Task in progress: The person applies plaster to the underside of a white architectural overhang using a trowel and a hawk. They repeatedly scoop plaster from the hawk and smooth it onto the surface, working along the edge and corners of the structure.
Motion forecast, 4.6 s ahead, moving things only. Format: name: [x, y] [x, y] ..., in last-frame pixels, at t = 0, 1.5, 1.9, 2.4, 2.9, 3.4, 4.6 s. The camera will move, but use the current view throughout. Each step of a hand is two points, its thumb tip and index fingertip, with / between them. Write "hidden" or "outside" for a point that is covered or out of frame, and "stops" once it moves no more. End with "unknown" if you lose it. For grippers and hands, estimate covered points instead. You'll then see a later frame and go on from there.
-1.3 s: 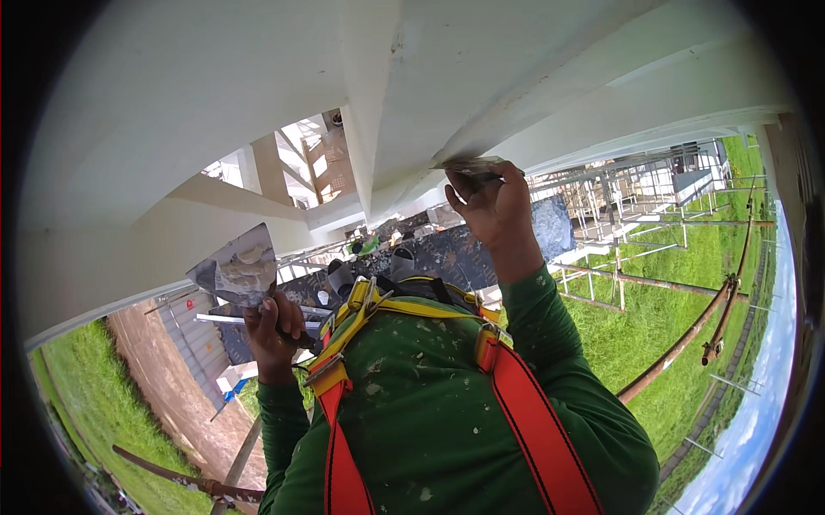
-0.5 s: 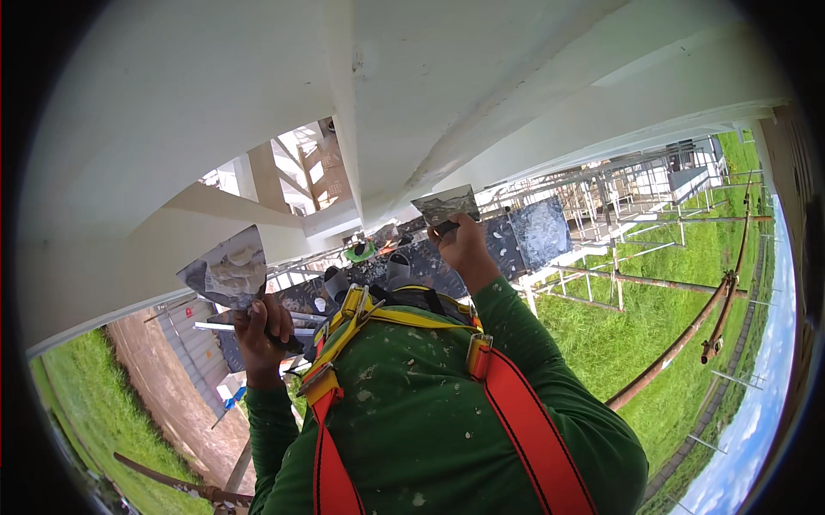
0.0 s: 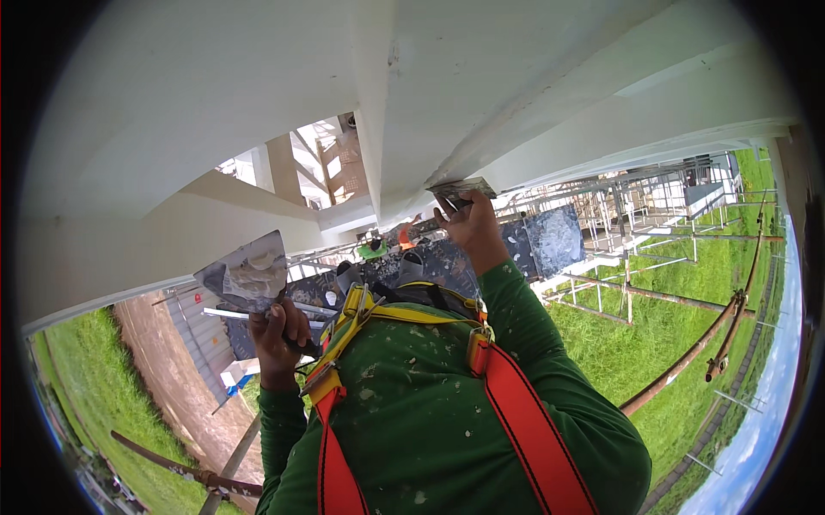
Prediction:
wide putty knife with handle: [251, 278] [247, 275] [252, 275] [252, 268] [249, 260] [206, 224] [217, 198]
flat rectangular plaster scraper: [460, 192] [453, 203] [467, 190] [554, 159] [469, 216] [433, 196] [466, 220]
left hand: [275, 303]/[284, 288] [270, 305]/[277, 287] [275, 302]/[285, 293] [275, 296]/[283, 287] [268, 292]/[277, 292] [214, 268]/[233, 243] [220, 241]/[221, 271]
right hand: [463, 195]/[456, 184] [463, 205]/[459, 200] [479, 191]/[470, 184] [600, 154]/[554, 142] [472, 234]/[470, 224] [428, 200]/[421, 198] [468, 224]/[458, 223]

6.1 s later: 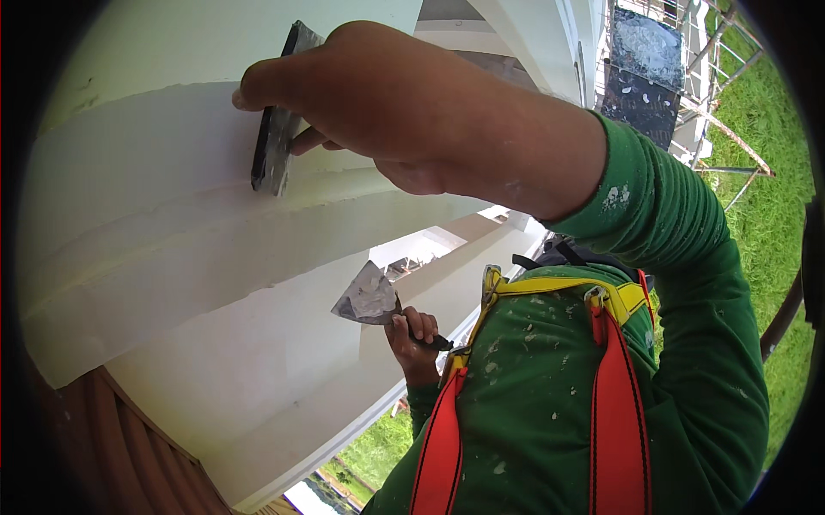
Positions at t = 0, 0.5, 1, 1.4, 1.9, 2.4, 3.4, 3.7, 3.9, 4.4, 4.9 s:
wide putty knife with handle: [370, 299] [371, 305] [372, 307] [374, 307] [376, 301] [393, 254] [339, 313] [342, 318] [347, 302] [361, 341] [409, 266]
flat rectangular plaster scraper: [280, 113] [511, 146] [495, 141] [447, 125] [275, 122] [456, 72] [405, 91] [275, 69] [192, 58] hidden outside
left hand: [393, 316]/[408, 333] [396, 321]/[411, 319] [399, 324]/[413, 325] [401, 323]/[413, 323] [402, 319]/[409, 303] [417, 304]/[437, 259] [378, 344]/[403, 311] [389, 347]/[407, 311] [389, 347]/[406, 311] [410, 346]/[403, 322] [441, 301]/[443, 251]
right hand: [324, 103]/[340, 88] [523, 137]/[522, 139] [490, 140]/[489, 142] [437, 121]/[434, 133] [328, 106]/[330, 110] [469, 179]/[443, 157] [444, 96]/[411, 77] [329, 58]/[292, 47] [239, 45]/[207, 45] [111, 60]/[92, 75] outside

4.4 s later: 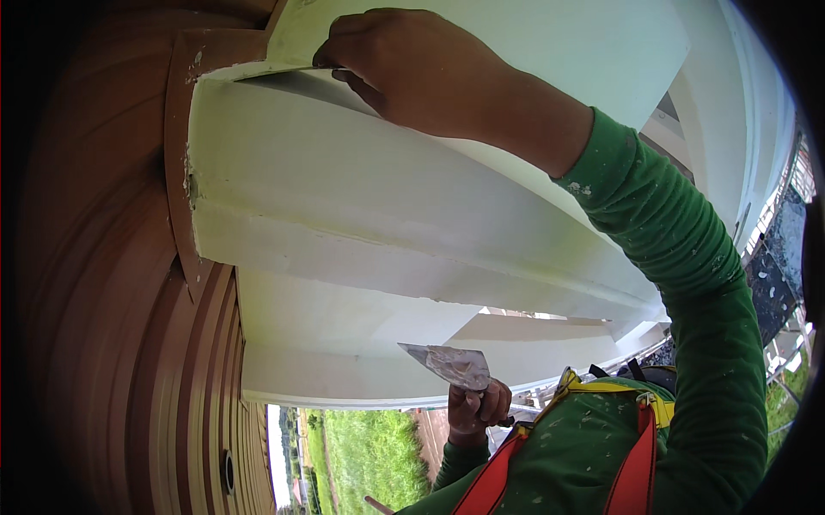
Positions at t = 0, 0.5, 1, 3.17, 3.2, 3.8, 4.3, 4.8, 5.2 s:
wide putty knife with handle: [454, 367] [517, 347] [562, 341] [403, 385] [403, 384] [405, 375] [411, 353] [408, 367] [412, 371]
flat rectangular plaster scraper: [290, 73] [649, 176] [598, 322] [274, 45] [274, 44] [347, 73] [449, 55] [266, 64] [368, 91]
left hand: [479, 390]/[487, 376] [518, 382]/[543, 352] [566, 370]/[588, 328] [427, 427]/[428, 392] [427, 426]/[428, 392] [426, 417]/[425, 377] [430, 403]/[431, 361] [429, 413]/[427, 371] [429, 414]/[431, 373]
right hand: [374, 64]/[346, 60] [684, 164]/[656, 133] [594, 269]/[581, 278] [318, 35]/[269, 35] [317, 35]/[267, 36] [374, 96]/[333, 73] [486, 64]/[436, 54] [328, 44]/[275, 56] [429, 79]/[353, 81]

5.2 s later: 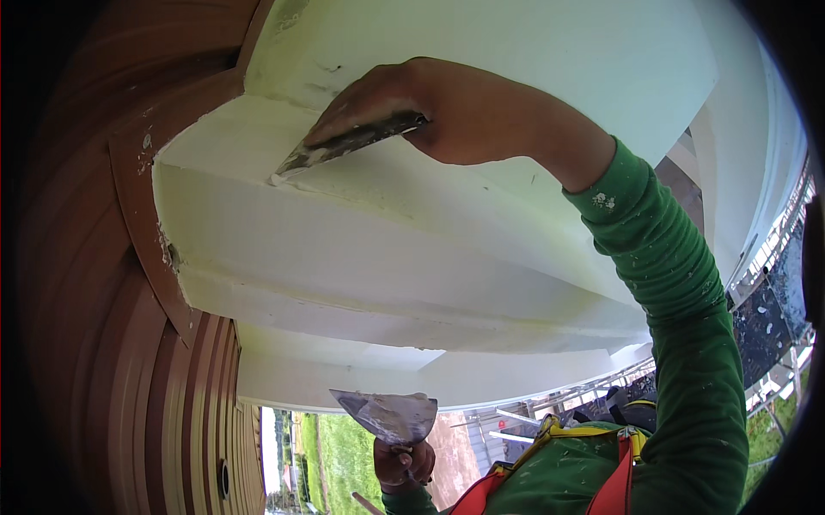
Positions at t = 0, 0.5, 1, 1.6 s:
wide putty knife with handle: [391, 417] [400, 409] [414, 392] [402, 410]
flat rectangular plaster scraper: [342, 143] [532, 223] [573, 179] [253, 114]
left hand: [406, 458]/[409, 419] [412, 454]/[413, 413] [419, 443]/[424, 397] [415, 453]/[421, 418]
right hand: [414, 125]/[323, 131] [559, 240]/[512, 216] [578, 197]/[547, 174] [311, 101]/[256, 110]

